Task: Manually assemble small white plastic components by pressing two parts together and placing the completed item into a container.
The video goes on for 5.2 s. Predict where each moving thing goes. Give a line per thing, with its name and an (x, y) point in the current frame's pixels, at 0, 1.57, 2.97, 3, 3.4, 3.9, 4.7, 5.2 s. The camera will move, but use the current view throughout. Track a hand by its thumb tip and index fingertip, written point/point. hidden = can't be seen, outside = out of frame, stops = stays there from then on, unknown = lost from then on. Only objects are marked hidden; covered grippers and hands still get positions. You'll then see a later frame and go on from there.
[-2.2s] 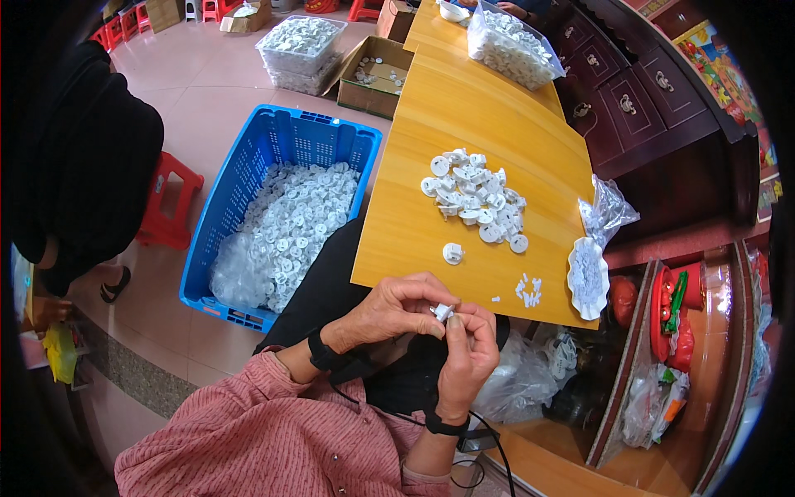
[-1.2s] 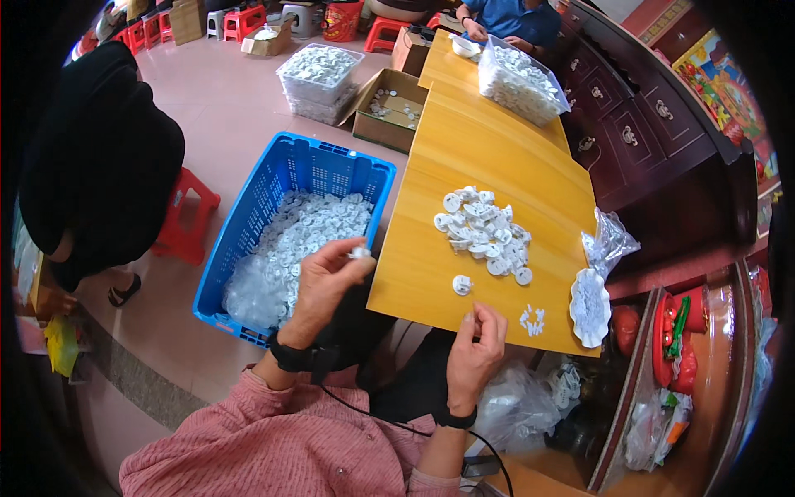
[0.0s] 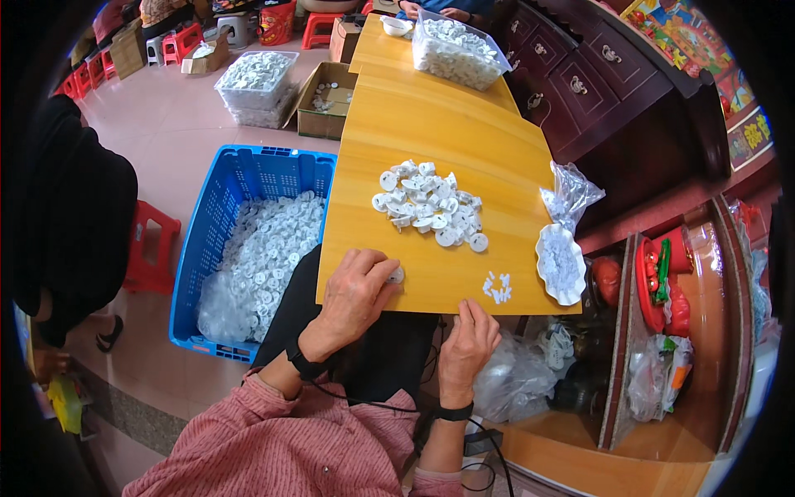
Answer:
white round plastic part: (395, 273) (386, 290) (393, 305) (392, 307) (387, 304) (387, 306) (382, 307) (320, 263)
left hand: (391, 287)/(395, 264) (373, 292)/(390, 270) (385, 322)/(395, 297) (385, 322)/(396, 297) (379, 318)/(391, 293) (380, 319)/(392, 293) (377, 318)/(388, 293) (320, 274)/(321, 251)
right hand: (462, 319)/(466, 302) (412, 312)/(418, 297) (404, 311)/(423, 292) (404, 312)/(423, 292) (405, 310)/(415, 302) (404, 309)/(405, 312) (399, 306)/(397, 308) (487, 296)/(492, 277)

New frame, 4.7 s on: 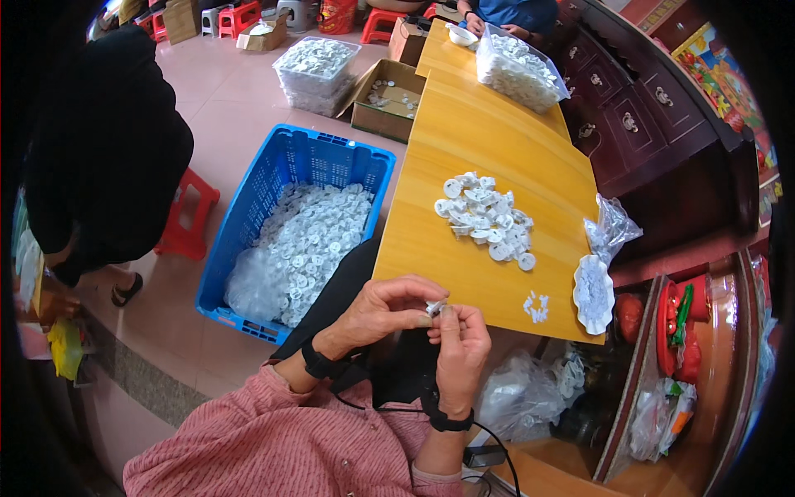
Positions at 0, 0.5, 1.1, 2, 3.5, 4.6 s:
white round plastic part: (434, 308) (377, 256) hidden hidden hidden hidden
white round plastic part: hidden hidden hidden hidden (492, 252) (442, 310)
left hand: (425, 319)/(439, 296) (373, 267)/(378, 245) (326, 247)/(320, 240) (501, 354)/(487, 335) (467, 407)/(465, 401) (440, 312)/(451, 298)
right hand: (448, 310)/(444, 312) (525, 312)/(532, 296) (529, 288)/(532, 282) (480, 260)/(481, 256) (494, 261)/(502, 256) (518, 317)/(522, 312)

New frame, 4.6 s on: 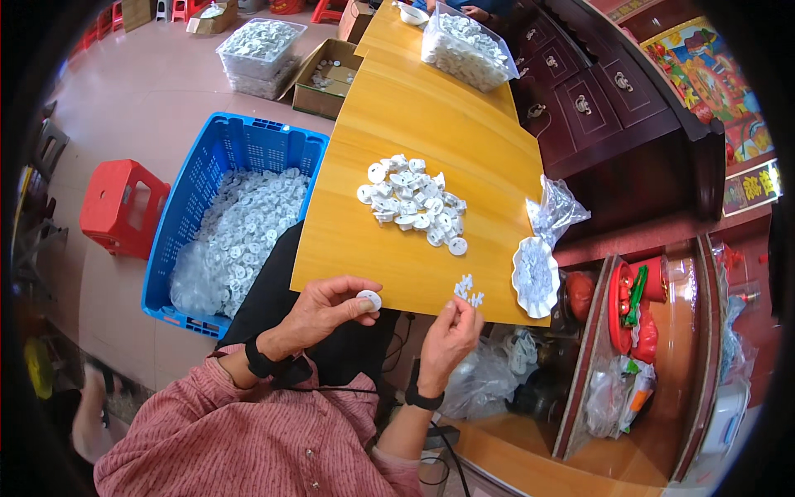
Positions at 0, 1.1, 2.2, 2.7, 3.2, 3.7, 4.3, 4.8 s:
left hand: (366, 303)/(379, 288) (367, 300)/(377, 289) (363, 295)/(381, 280) (365, 297)/(382, 278) (364, 300)/(380, 281) (366, 310)/(381, 285) (365, 320)/(375, 297) (362, 318)/(373, 295)
right hand: (453, 304)/(457, 299) (439, 320)/(454, 306) (402, 303)/(406, 299) (400, 307)/(402, 302) (394, 308)/(396, 309) (389, 311)/(392, 311) (381, 311)/(385, 312) (381, 311)/(384, 313)

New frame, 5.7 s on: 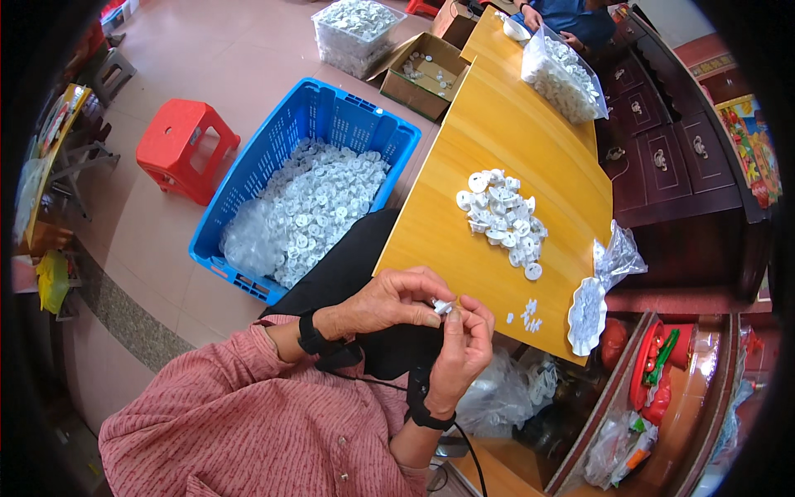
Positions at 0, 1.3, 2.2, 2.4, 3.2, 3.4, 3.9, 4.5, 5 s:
white round plastic part: hidden (471, 246) (442, 267) hidden hidden hidden (442, 269) (446, 278) (444, 283)
small white plastic pin: hidden hidden hidden hidden (501, 322) (499, 321) (486, 311) (466, 297) (458, 296)
left hand: (435, 322)/(451, 300) (406, 246)/(413, 239) (441, 267)/(449, 255) unknown
right hand: (453, 314)/(452, 315) (465, 277)/(474, 256) (501, 325)/(508, 318) (504, 326)/(510, 319) (498, 337)/(504, 327) (496, 338)/(507, 324) (498, 328)/(500, 326) (471, 302)/(471, 296) (462, 299)/(472, 287)

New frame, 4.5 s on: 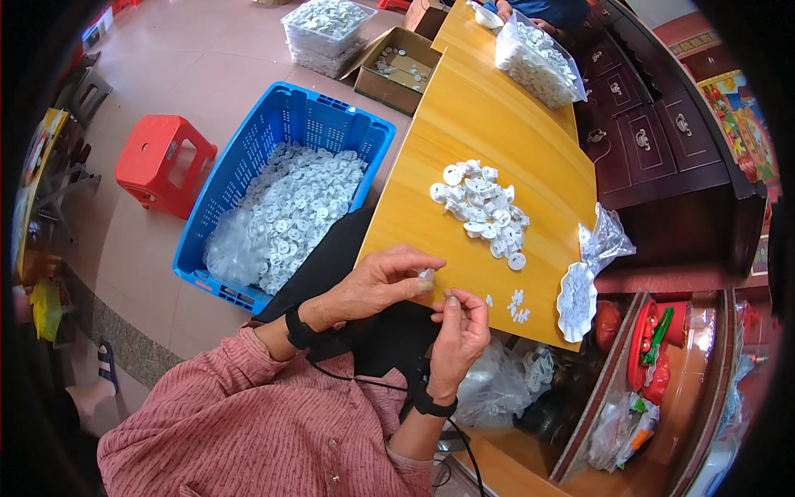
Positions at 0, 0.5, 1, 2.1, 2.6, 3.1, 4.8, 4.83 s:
left hand: (425, 282)/(439, 263) (424, 279)/(442, 268) (432, 292)/(434, 291) (427, 279)/(429, 279) (420, 285)/(432, 262) (416, 283)/(435, 268) (419, 300)/(435, 281) (418, 299)/(435, 280)
right hand: (454, 298)/(454, 292) (445, 296)/(454, 282) (441, 298)/(470, 277) (431, 292)/(433, 291) (436, 297)/(440, 301) stops

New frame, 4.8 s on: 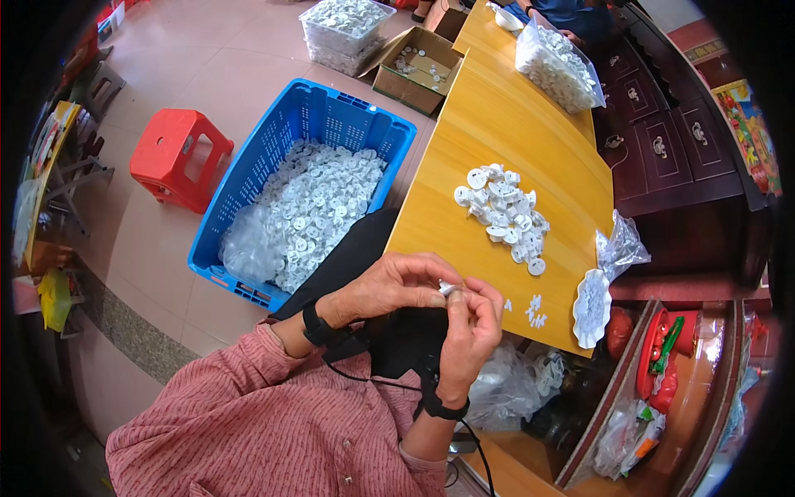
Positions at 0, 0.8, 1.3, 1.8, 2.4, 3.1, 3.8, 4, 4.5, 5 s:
white round plastic part: hidden hidden hidden hidden hidden (462, 244) (461, 282) (462, 282) (461, 286) (463, 275)
left hand: (441, 302)/(458, 284) (441, 298)/(457, 282) (436, 279)/(452, 266) (359, 205)/(353, 192) (465, 238)/(482, 213) (455, 249)/(470, 235) (467, 286)/(467, 274) (467, 285)/(470, 276) (465, 288)/(472, 276) (457, 270)/(472, 258)
right hand: (455, 295)/(458, 301) (454, 295)/(458, 299) (475, 288)/(474, 289) (471, 282)/(475, 286) (468, 283)/(473, 286) (463, 287)/(468, 287) (500, 326)/(508, 320) (500, 328)/(510, 321) (494, 329)/(500, 326) (488, 312)/(493, 308)

